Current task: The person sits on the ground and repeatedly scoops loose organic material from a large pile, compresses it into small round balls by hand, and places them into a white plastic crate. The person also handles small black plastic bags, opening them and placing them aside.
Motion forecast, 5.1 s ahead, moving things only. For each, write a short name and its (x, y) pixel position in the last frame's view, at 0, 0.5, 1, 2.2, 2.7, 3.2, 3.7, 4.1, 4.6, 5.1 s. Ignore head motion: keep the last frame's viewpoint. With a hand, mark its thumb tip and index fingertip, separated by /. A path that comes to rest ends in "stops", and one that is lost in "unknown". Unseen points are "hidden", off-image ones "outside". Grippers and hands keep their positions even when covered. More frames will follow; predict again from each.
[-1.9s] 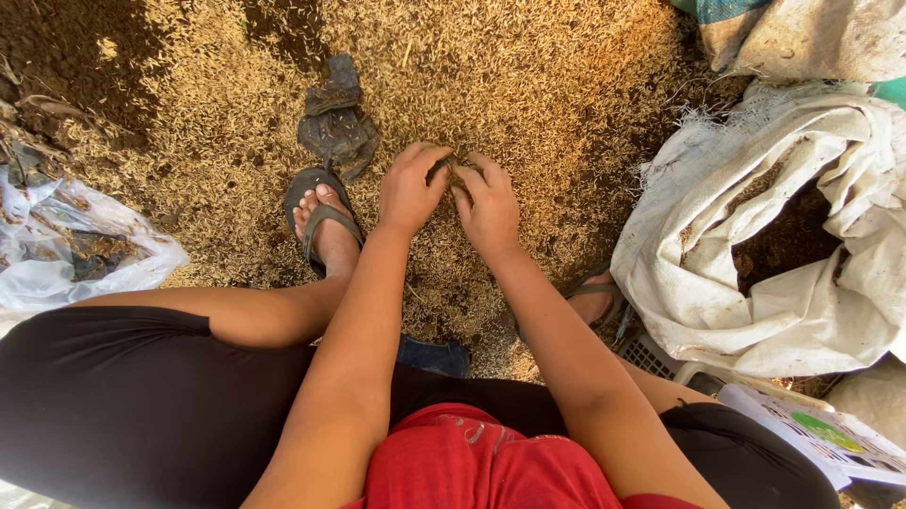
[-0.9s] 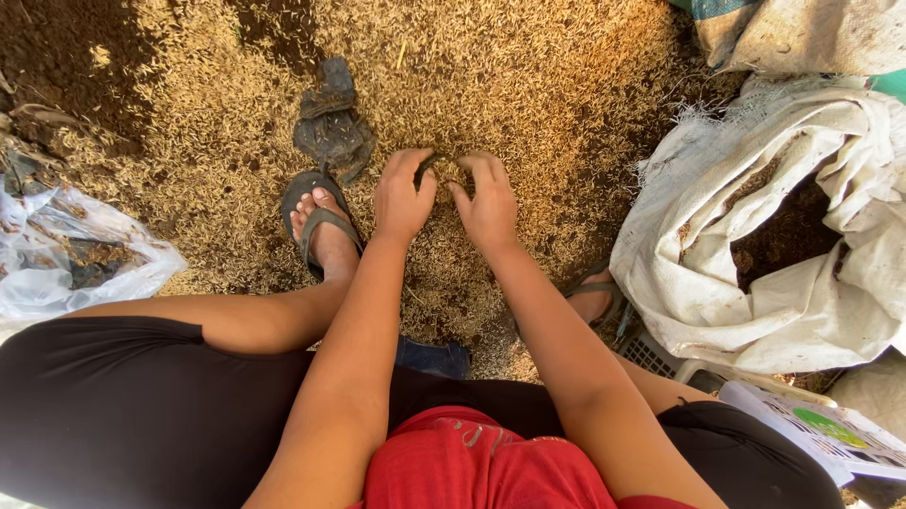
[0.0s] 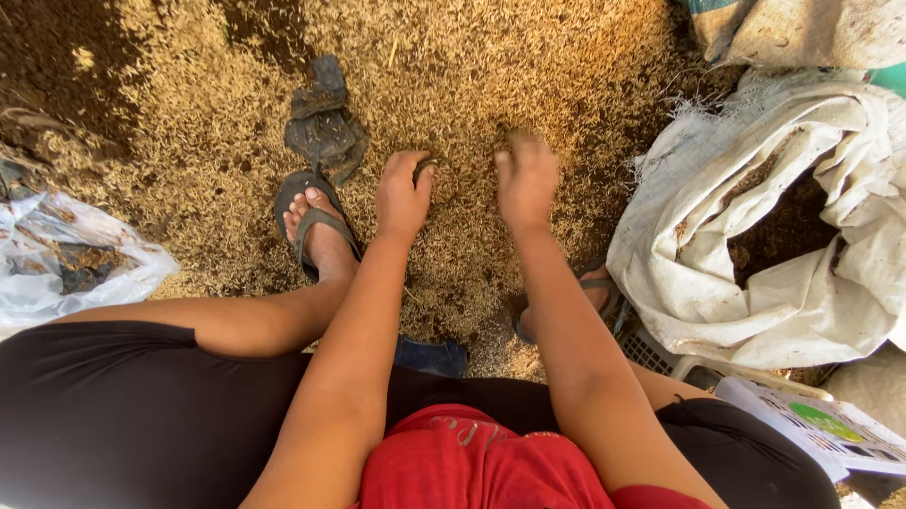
small black plastic planting bag: (436, 173) (435, 177) (432, 177) (429, 173) (433, 176) (643, 205) outside (843, 466) (848, 469) hidden
left hand: (428, 166)/(423, 153) (416, 175)/(408, 161) (415, 178)/(410, 155) (424, 173)/(417, 160) (426, 175)/(418, 155) (439, 133)/(433, 141) (432, 191)/(426, 175) (431, 213)/(425, 192) (432, 212)/(426, 192) (403, 198)/(385, 164)
right hand: (501, 158)/(513, 145) (531, 173)/(535, 165) (449, 185)/(446, 171) (435, 175)/(445, 159) (437, 181)/(450, 163) (679, 196)/(656, 204) outside (874, 495)/(856, 495) outside (835, 438)/(896, 433)

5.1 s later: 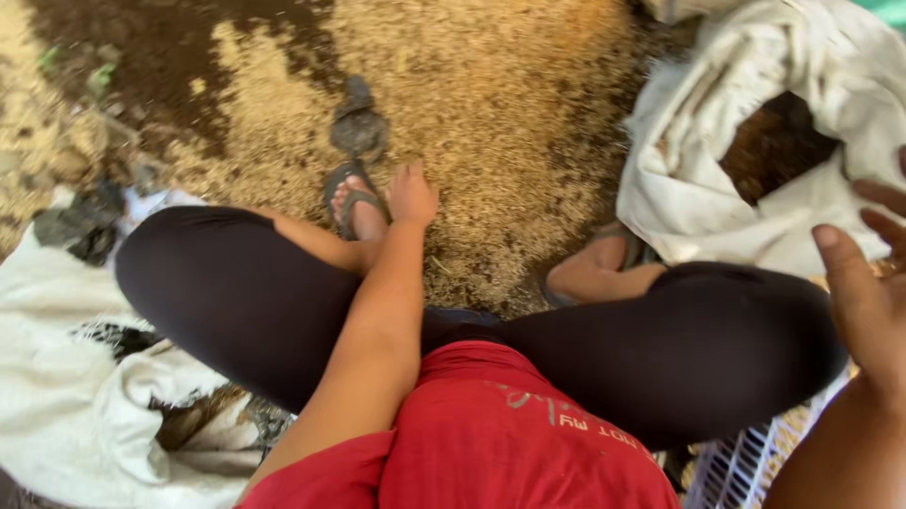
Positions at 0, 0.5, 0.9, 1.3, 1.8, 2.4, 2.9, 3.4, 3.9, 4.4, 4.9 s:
small black plastic planting bag: (358, 131) (358, 131) (325, 125) (411, 65) (562, 130) (576, 120) (601, 97) (570, 69) (537, 107) (545, 116) (551, 77)
left hand: (432, 183)/(415, 159) (393, 163)/(379, 145) (338, 134)/(326, 132) (387, 96)/(377, 91) (520, 139)/(514, 125) (532, 143)/(530, 139) (540, 120)/(536, 118) (511, 98)/(503, 83) (495, 95)/(498, 83) (509, 103)/(503, 91) (513, 104)/(505, 94)
right hand: (825, 233)/(872, 201) (691, 199)/(704, 173) (686, 199)/(697, 176) (629, 189)/(638, 162) (568, 143)/(599, 101) (611, 139)/(622, 140) (645, 93)/(666, 74) (614, 58)/(626, 61) (573, 100)/(586, 91) (568, 120)/(568, 104) (595, 88)/(616, 84)

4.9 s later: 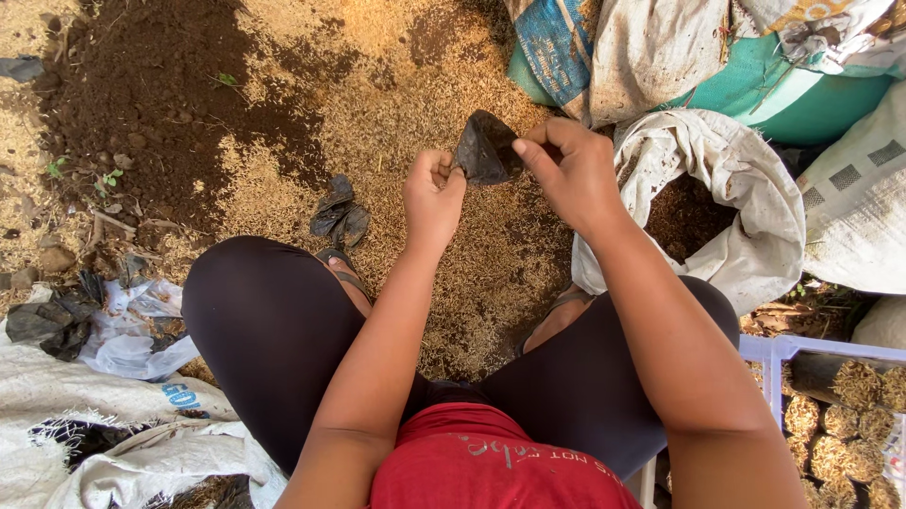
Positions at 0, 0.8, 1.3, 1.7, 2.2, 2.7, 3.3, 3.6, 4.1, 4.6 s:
small black plastic planting bag: (487, 150) (497, 156) (503, 157) (503, 175) (505, 166) (500, 166) (497, 181) (480, 187) (419, 209) (413, 225)
left hand: (461, 171)/(454, 163) (473, 167)/(463, 157) (474, 156)/(474, 157) (457, 145)/(466, 156) (473, 158)/(475, 153) (472, 175)/(471, 175) (495, 184)/(481, 176) (466, 184)/(459, 186) (402, 202)/(399, 204) (402, 217)/(397, 216)
right hand: (515, 149)/(529, 147) (494, 173)/(501, 179) (498, 168)/(494, 164) (490, 228)/(528, 232) (499, 189)/(496, 179) (490, 190)/(492, 193) (505, 220)/(501, 219) (484, 215)/(481, 215) (523, 216)/(526, 216) (513, 262)/(507, 282)

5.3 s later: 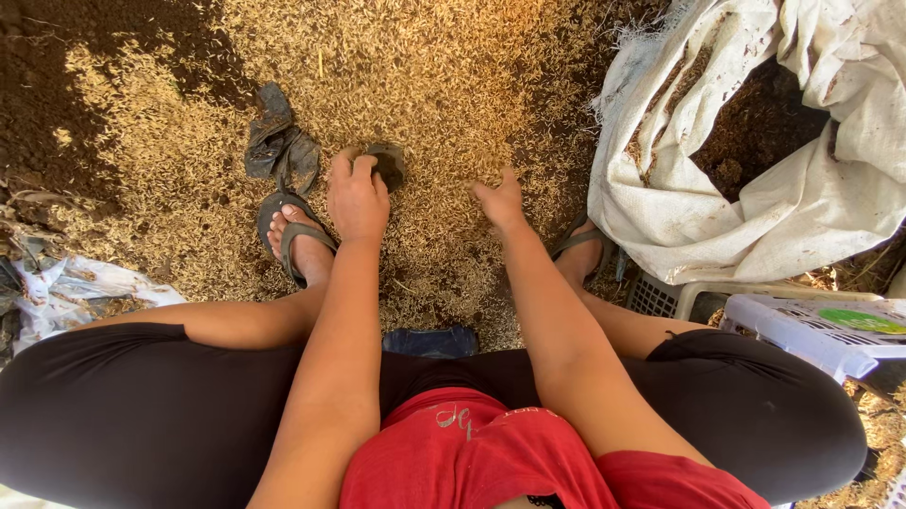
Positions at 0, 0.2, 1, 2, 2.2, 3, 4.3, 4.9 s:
left hand: (375, 176)/(373, 163) (374, 182)/(375, 167) (385, 183)/(381, 170) (377, 189)/(373, 167) (377, 191)/(374, 168) (373, 183)/(366, 165) (363, 175)/(361, 195) (376, 175)/(371, 161)
right hand: (472, 185)/(495, 170) (471, 181)/(494, 161) (509, 145)/(508, 140) (450, 181)/(480, 153) (431, 173)/(432, 157) (403, 191)/(387, 182) (451, 158)/(473, 136) (408, 172)/(407, 162)

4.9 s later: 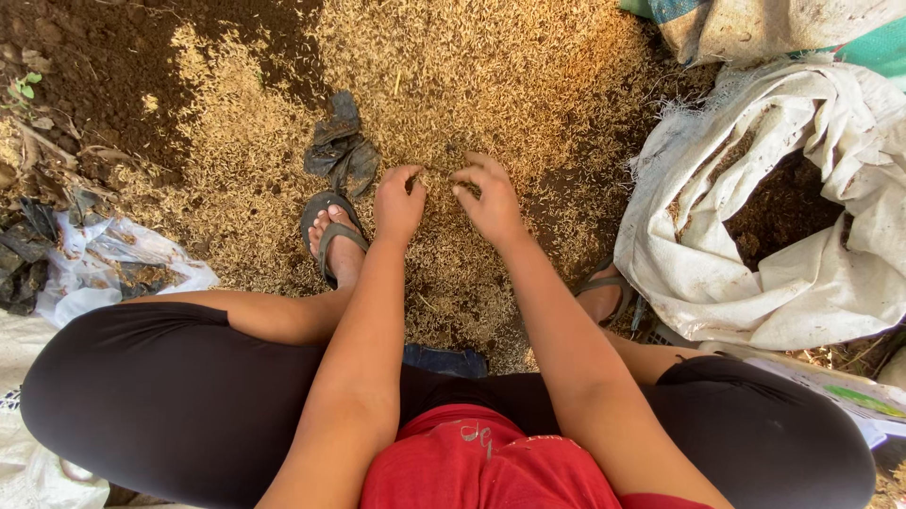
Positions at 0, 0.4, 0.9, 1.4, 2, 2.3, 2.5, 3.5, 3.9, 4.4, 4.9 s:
left hand: (419, 183)/(418, 169) (430, 180)/(428, 182) (421, 182)/(411, 178) (433, 181)/(434, 178) (427, 177)/(422, 164) (431, 174)/(434, 169) (426, 172)/(424, 164) (425, 179)/(427, 174) (417, 184)/(411, 172) (416, 192)/(411, 184) (424, 170)/(422, 178)
right hand: (453, 186)/(453, 177) (440, 205)/(438, 190) (441, 197)/(463, 176) (440, 201)/(441, 186) (446, 198)/(452, 177) (443, 201)/(440, 182) (440, 193)/(448, 184) (464, 176)/(469, 167) (495, 179)/(501, 169) (444, 199)/(446, 183) (464, 182)/(466, 177)

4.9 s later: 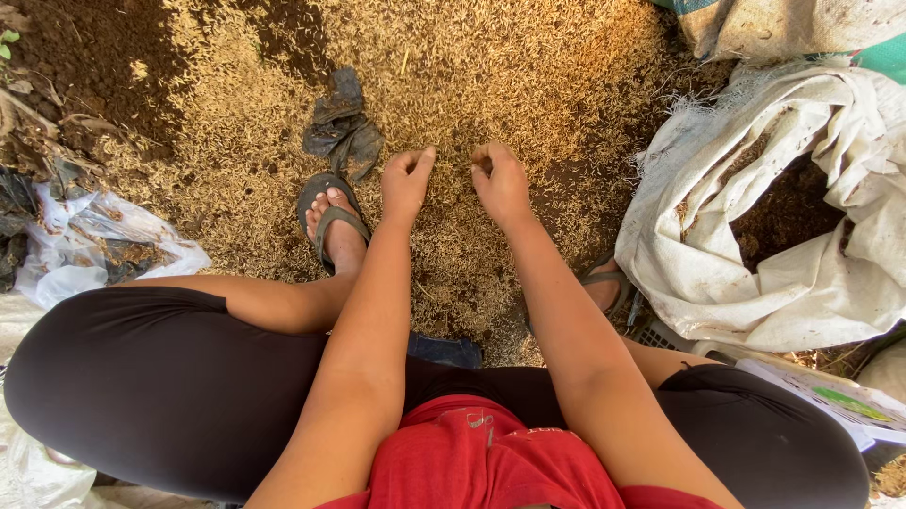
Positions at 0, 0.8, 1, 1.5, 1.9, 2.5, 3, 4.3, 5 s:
small black plastic planting bag: (436, 170) (418, 177) (422, 190) (434, 177) (435, 160) (442, 173) outside (842, 463) (840, 468)
left hand: (430, 152)/(427, 160) (413, 160)/(410, 153) (413, 178)/(404, 175) (422, 182)/(414, 163) (432, 159)/(419, 146) (435, 168)/(427, 154) (461, 188)/(443, 175) (442, 235)/(436, 218) (444, 237)/(439, 221)
right hand: (471, 166)/(473, 161) (734, 120)/(739, 121) (724, 112)/(735, 109) (433, 190)/(459, 159) (445, 165)/(447, 158) (451, 170)/(454, 170) outside (868, 484)/(845, 482) (848, 481)/(812, 467)

